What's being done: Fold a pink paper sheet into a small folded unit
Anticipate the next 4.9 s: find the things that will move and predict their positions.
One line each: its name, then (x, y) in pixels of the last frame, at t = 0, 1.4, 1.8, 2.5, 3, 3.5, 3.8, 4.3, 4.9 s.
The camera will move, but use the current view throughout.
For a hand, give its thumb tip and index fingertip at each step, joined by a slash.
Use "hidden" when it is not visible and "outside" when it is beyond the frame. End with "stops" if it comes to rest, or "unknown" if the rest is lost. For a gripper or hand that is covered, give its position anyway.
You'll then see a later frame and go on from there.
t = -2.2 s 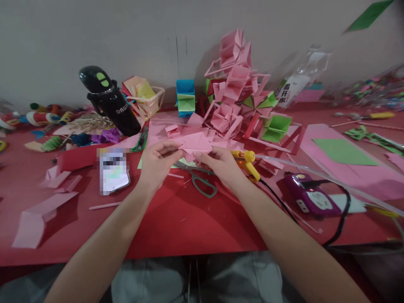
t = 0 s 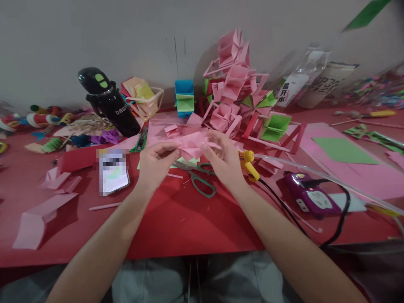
folded pink paper piece: (193, 146) (192, 147) (191, 147) (185, 151) (188, 152) (188, 155) (186, 160) (187, 157) (189, 160)
left hand: (182, 152)/(180, 146) (182, 154)/(176, 149) (181, 153)/(178, 146) (187, 158)/(176, 159) (188, 157)/(179, 160) (189, 161)/(185, 151) (192, 165)/(187, 165) (191, 166)/(170, 169) (190, 164)/(189, 152)
right hand: (199, 147)/(202, 139) (192, 156)/(195, 162) (191, 158)/(194, 164) (194, 153)/(199, 163) (198, 150)/(202, 158) (194, 155)/(200, 162) (189, 161)/(197, 166) (193, 156)/(201, 163) (191, 163)/(203, 169)

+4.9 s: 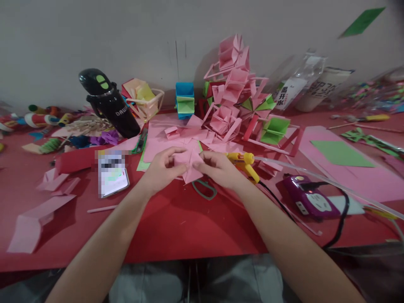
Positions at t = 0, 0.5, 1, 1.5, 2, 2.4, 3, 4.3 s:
left hand: (191, 166)/(189, 154) (184, 164)/(184, 155) (187, 164)/(187, 149) (187, 163)/(183, 152) (188, 165)/(189, 160) (189, 163)/(186, 160) (191, 160)/(184, 166) (187, 162)/(179, 156)
right hand: (192, 165)/(204, 171) (193, 160)/(193, 156) (197, 157)/(190, 150) (198, 158)/(191, 154) (196, 160)/(192, 162) (195, 160)/(195, 155) (193, 160)/(198, 165) (196, 157)/(196, 150)

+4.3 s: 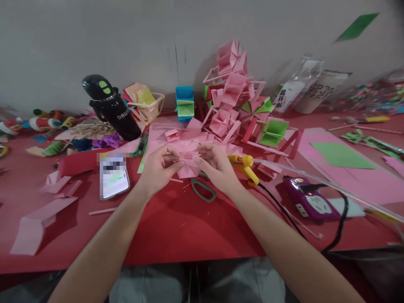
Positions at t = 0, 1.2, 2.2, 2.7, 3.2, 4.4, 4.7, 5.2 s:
left hand: (186, 164)/(178, 159) (187, 162)/(185, 155) (189, 163)/(184, 161) (190, 168)/(189, 161) (186, 162)/(180, 150) (184, 163)/(186, 152) (182, 161)/(187, 155) (182, 162)/(188, 158)
right hand: (195, 159)/(195, 152) (189, 164)/(197, 170) (189, 162)/(199, 171) (189, 167)/(201, 174) (192, 161)/(201, 169) (195, 163)/(191, 152) (195, 163)/(189, 157) (192, 165)/(190, 157)

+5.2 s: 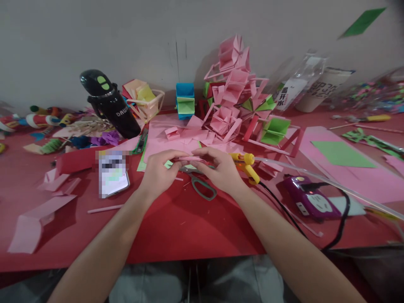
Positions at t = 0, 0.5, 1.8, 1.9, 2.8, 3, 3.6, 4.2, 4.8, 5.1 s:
folded pink paper piece: (189, 159) (190, 162) (198, 160) (198, 160) (199, 162) (200, 162) (199, 161) (199, 161) (188, 166) (188, 166)
left hand: (183, 160)/(189, 156) (185, 163)/(191, 161) (197, 167)/(189, 171) (196, 166)/(191, 170) (199, 166)/(193, 166) (199, 166)/(192, 166) (197, 164)/(187, 168) (198, 172)/(193, 168) (181, 161)/(189, 164) (181, 162)/(186, 166)
right hand: (193, 163)/(191, 155) (194, 162)/(191, 162) (193, 163)/(194, 150) (192, 162)/(193, 150) (192, 159)/(192, 155) (193, 159)/(192, 154) (192, 159)/(192, 154) (194, 159)/(195, 153) (190, 164)/(192, 165) (192, 163)/(195, 169)

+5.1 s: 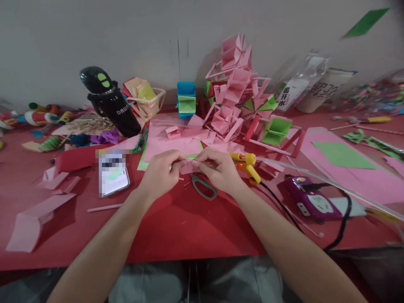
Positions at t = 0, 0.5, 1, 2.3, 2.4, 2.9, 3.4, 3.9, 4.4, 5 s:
folded pink paper piece: (189, 166) (191, 167) (190, 154) (196, 159) (196, 159) (197, 152) (197, 152) (200, 155) (195, 161) (193, 158)
left hand: (182, 162)/(187, 165) (186, 164)/(191, 168) (183, 155)/(186, 155) (191, 166)/(191, 158) (193, 167)/(192, 159) (194, 164)/(191, 146) (191, 162)/(191, 142) (191, 155)/(193, 149) (196, 158)/(194, 155) (193, 156)/(194, 154)
right hand: (193, 162)/(196, 168) (193, 164)/(194, 167) (197, 155)/(200, 148) (200, 156)/(199, 165) (201, 157)/(201, 162) (207, 156)/(213, 158) (204, 157)/(199, 155) (205, 161)/(198, 164) (199, 163)/(196, 171) (195, 164)/(196, 168)

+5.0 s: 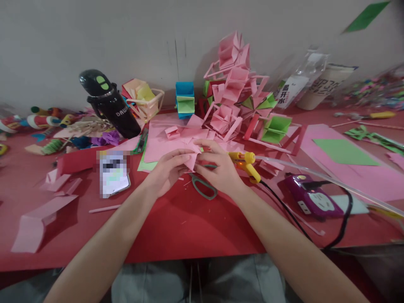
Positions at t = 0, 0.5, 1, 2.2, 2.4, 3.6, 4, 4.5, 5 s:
folded pink paper piece: (192, 158) (190, 161) (187, 155) (197, 169) (197, 170) (196, 173) (197, 171) (198, 166) (192, 156)
left hand: (191, 156)/(193, 154) (191, 154)/(193, 155) (187, 156)/(187, 149) (191, 164)/(192, 168) (189, 166)/(191, 170) (185, 171)/(188, 175) (187, 170)/(190, 170) (191, 165)/(192, 163) (183, 157)/(184, 156)
right hand: (195, 164)/(195, 167) (198, 168)/(186, 169) (200, 165)/(191, 163) (197, 159)/(193, 161) (195, 161)/(191, 163) (195, 165)/(192, 170) (196, 161)/(194, 166) (199, 152)/(197, 156) (196, 158)/(198, 158)

